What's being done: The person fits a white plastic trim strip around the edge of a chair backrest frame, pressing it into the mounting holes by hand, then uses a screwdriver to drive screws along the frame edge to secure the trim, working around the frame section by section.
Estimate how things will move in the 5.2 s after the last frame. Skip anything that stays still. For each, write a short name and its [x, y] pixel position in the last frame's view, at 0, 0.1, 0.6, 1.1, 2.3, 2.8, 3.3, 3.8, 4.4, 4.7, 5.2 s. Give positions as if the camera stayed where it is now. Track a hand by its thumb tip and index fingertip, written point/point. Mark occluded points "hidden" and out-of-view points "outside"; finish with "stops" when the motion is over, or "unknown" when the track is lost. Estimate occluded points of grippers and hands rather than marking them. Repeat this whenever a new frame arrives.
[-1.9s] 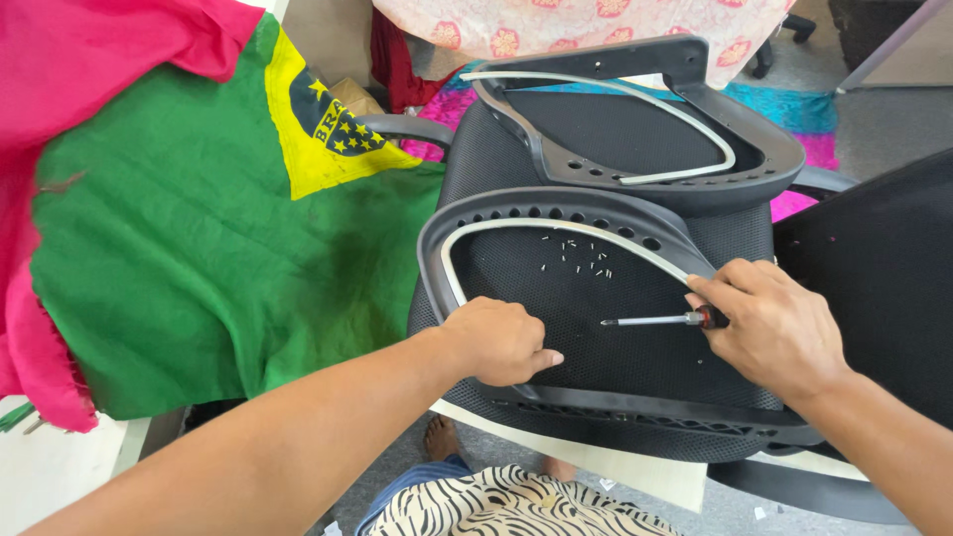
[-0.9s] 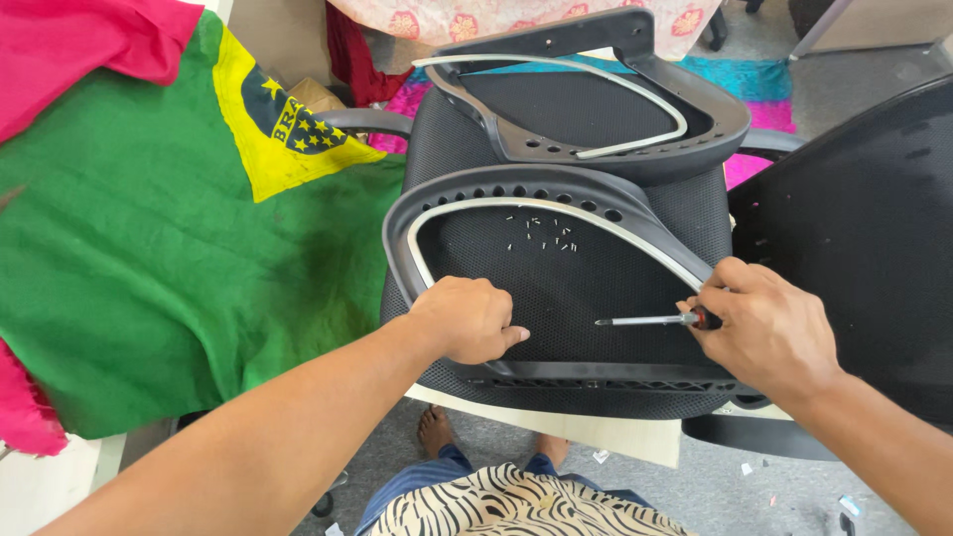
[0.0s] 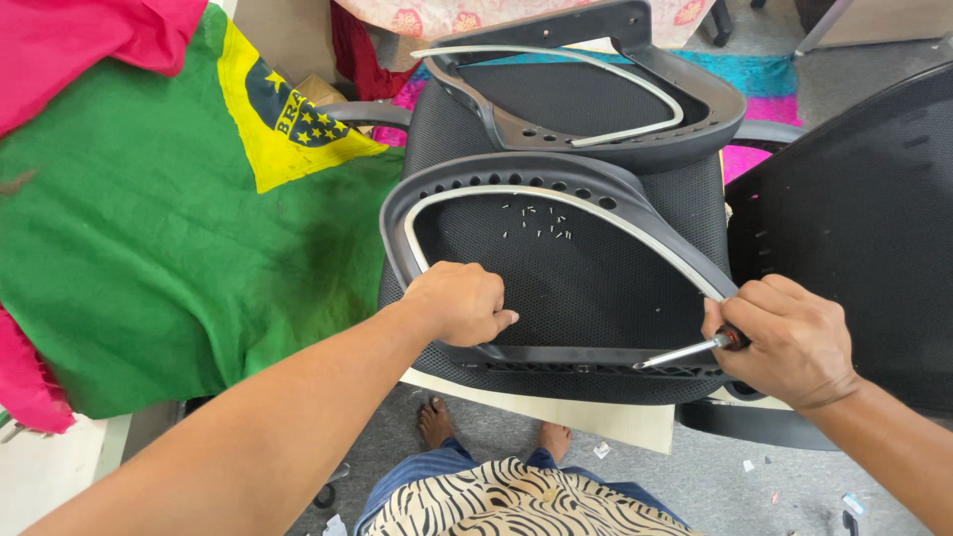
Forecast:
black plastic armrest frame: [548, 171] [547, 170] [540, 170] [536, 171] [524, 152] [539, 259] [596, 165] [544, 315] [550, 311] [550, 316] [531, 326]
white curved trim strip: [526, 191] [525, 188] [523, 188] [520, 190] [512, 173] [667, 74] hidden hidden hidden hidden hidden
red and black screwdriver: [712, 344] [713, 339] [728, 237] [688, 223] [664, 209] [737, 101] [729, 274] [718, 328] [749, 263] [589, 196] [492, 264]
left hand: [510, 321]/[486, 328] [508, 319]/[481, 325] [470, 252]/[458, 225] [408, 220]/[374, 226] [396, 203]/[394, 219] [214, 22]/[321, 59] [302, 25]/[347, 88] [408, 208]/[343, 198] [422, 206]/[388, 212] [418, 212]/[387, 212] [413, 234]/[394, 209]
right hand: [708, 305]/[734, 328] [708, 301]/[736, 326] [685, 273]/[729, 252] [662, 252]/[693, 261] [662, 226]/[688, 259] [730, 131]/[738, 124] [755, 172]/[706, 228] [724, 260]/[710, 298] [790, 216]/[732, 263] [622, 229]/[635, 214] [563, 247]/[571, 237]

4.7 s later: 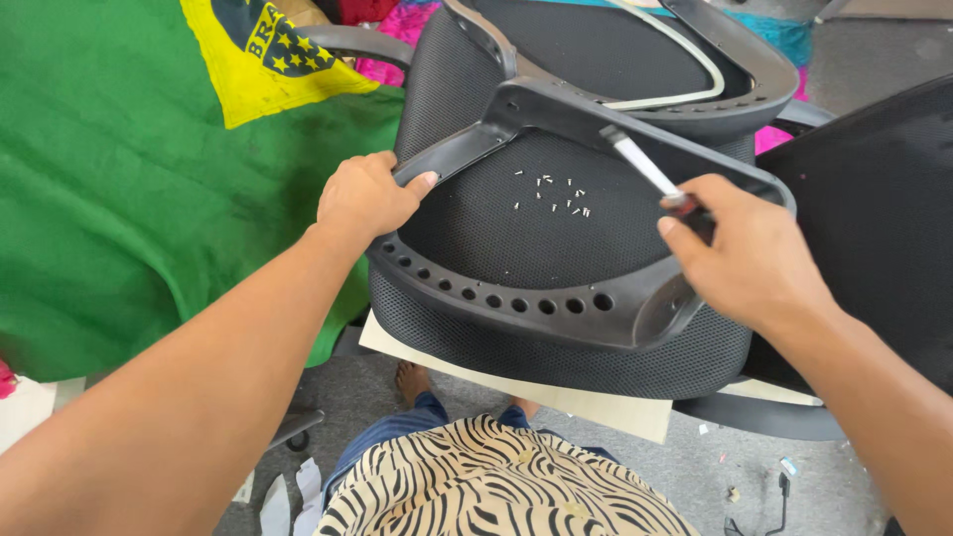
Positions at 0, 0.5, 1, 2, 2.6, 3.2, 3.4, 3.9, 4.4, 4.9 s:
black plastic armrest frame: [561, 305] [543, 316] [546, 311] [548, 305] [549, 305] [572, 320] [572, 322] [578, 326] [576, 324] [566, 310]
red and black screwdriver: [677, 201] [542, 270] [542, 270] [542, 270] [542, 270] [576, 284] [581, 284] [575, 262] [597, 229] [533, 258]
small silver screw: hidden [592, 220] [594, 219] hidden [494, 290] hidden hidden hidden hidden [487, 286]
left hand: [429, 179]/[392, 174] [422, 204]/[402, 172] [411, 204]/[389, 197] [474, 290]/[479, 288] [481, 294]/[481, 290] [491, 303]/[480, 302] [490, 301]/[484, 303] [496, 310]/[489, 304] [486, 309]/[488, 304] [479, 289]/[484, 288]
right hand: [666, 227]/[680, 210] [589, 235]/[596, 224] [599, 221]/[607, 218] [495, 297]/[497, 292] [509, 310]/[508, 306] [659, 293]/[663, 267] [657, 288]/[658, 273] [615, 274]/[621, 254] [655, 184]/[645, 173] [592, 210]/[586, 190]

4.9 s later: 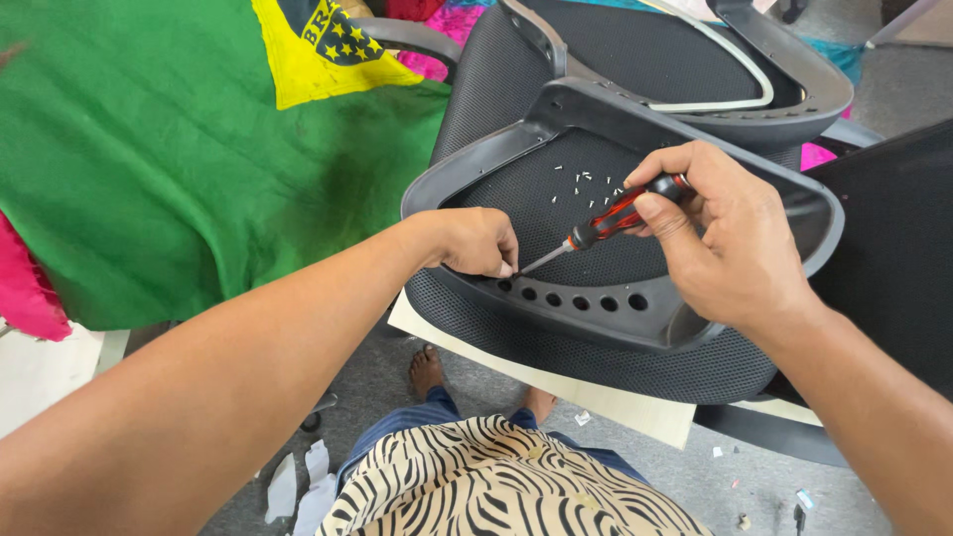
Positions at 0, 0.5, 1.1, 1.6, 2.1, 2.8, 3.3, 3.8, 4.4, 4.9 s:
right hand: [642, 198]/[637, 178] [657, 184]/[655, 170] [645, 195]/[641, 180] [664, 193]/[660, 175] [661, 197]/[657, 179] [646, 212]/[644, 194] [681, 191]/[680, 175] [669, 191]/[669, 176] stops

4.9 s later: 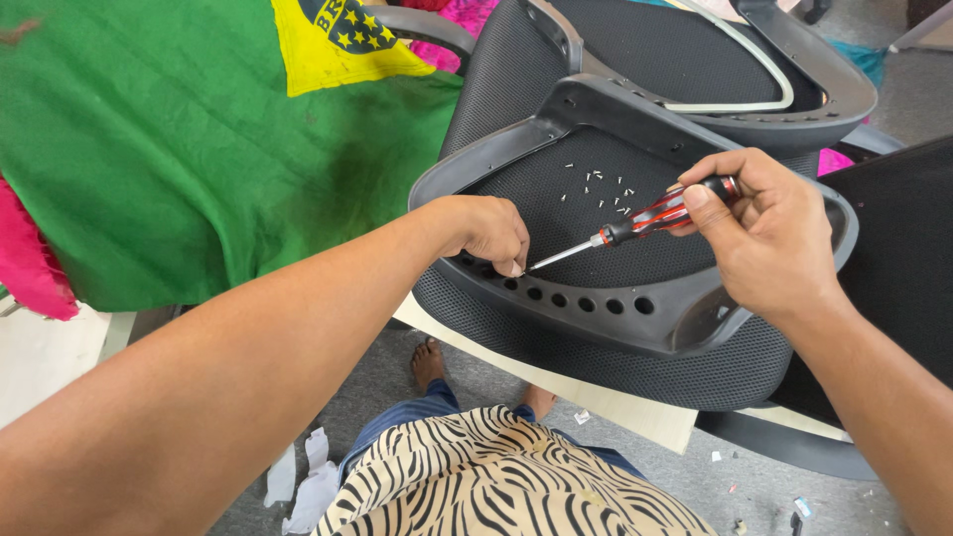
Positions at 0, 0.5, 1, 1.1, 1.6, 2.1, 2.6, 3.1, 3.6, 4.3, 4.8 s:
red and black screwdriver: [627, 229] [627, 231] [615, 228] [611, 227] [594, 227] [595, 228] [602, 235] [606, 237] [606, 236] [604, 233] [598, 235]
right hand: [689, 191]/[686, 178] [691, 193]/[689, 179] [661, 199]/[665, 176] [648, 199]/[656, 173] [611, 192]/[635, 179] [613, 196]/[616, 180] [630, 206]/[632, 182] [630, 229]/[635, 200] [648, 204]/[666, 191] [636, 198]/[652, 188] [630, 230]/[621, 202]

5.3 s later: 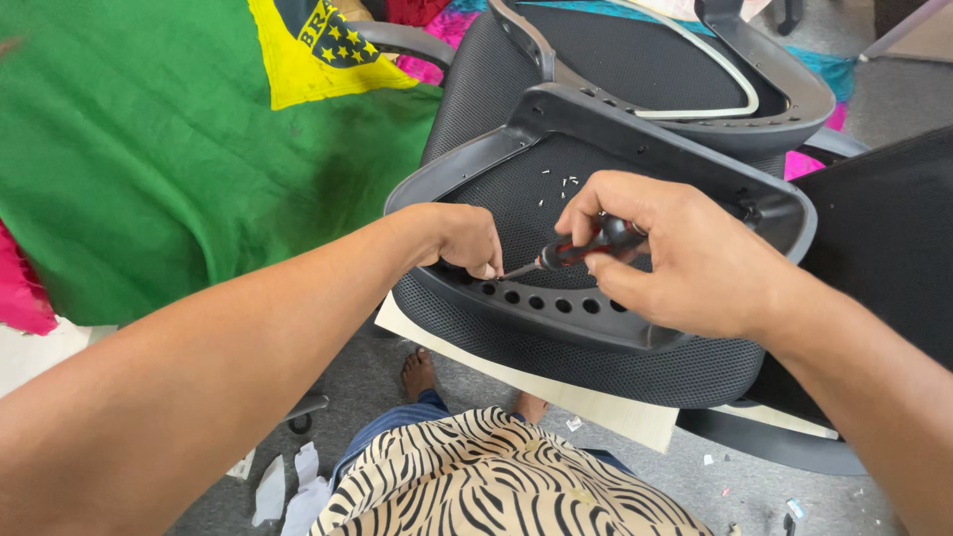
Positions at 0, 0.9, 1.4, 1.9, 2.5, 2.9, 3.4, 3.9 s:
red and black screwdriver: [567, 252] [566, 240] [568, 237] [563, 240] [549, 233] [549, 231] [559, 238] [565, 239]
right hand: [588, 272]/[579, 241] [560, 237]/[567, 182] [579, 238]/[596, 195] [561, 238]/[581, 207] [545, 223]/[593, 197] [537, 229]/[575, 191] [562, 234]/[591, 202] [573, 257]/[582, 212]

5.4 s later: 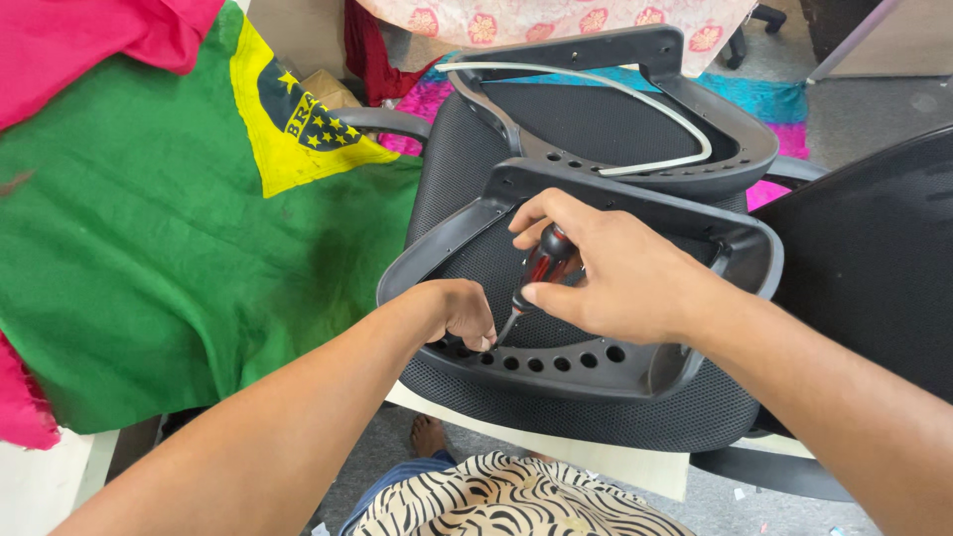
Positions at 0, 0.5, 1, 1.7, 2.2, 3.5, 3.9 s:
black plastic armrest frame: [575, 362] [574, 360] [577, 361] [576, 362] [574, 357] [542, 352] [540, 355]
red and black screwdriver: [535, 287] [542, 286] [538, 289] [555, 289] [538, 295] [562, 275] [537, 296]
left hand: [484, 353]/[497, 343] [481, 351]/[496, 342] [480, 354]/[485, 350] [478, 353]/[485, 346] [480, 345]/[487, 340] [408, 236]/[409, 219] [417, 274]/[401, 239]
right hand: [531, 289]/[533, 245] [534, 279]/[587, 262] [539, 294]/[541, 253] [554, 271]/[599, 268] [535, 306]/[550, 264] [597, 292]/[598, 274] [573, 301]/[575, 285]

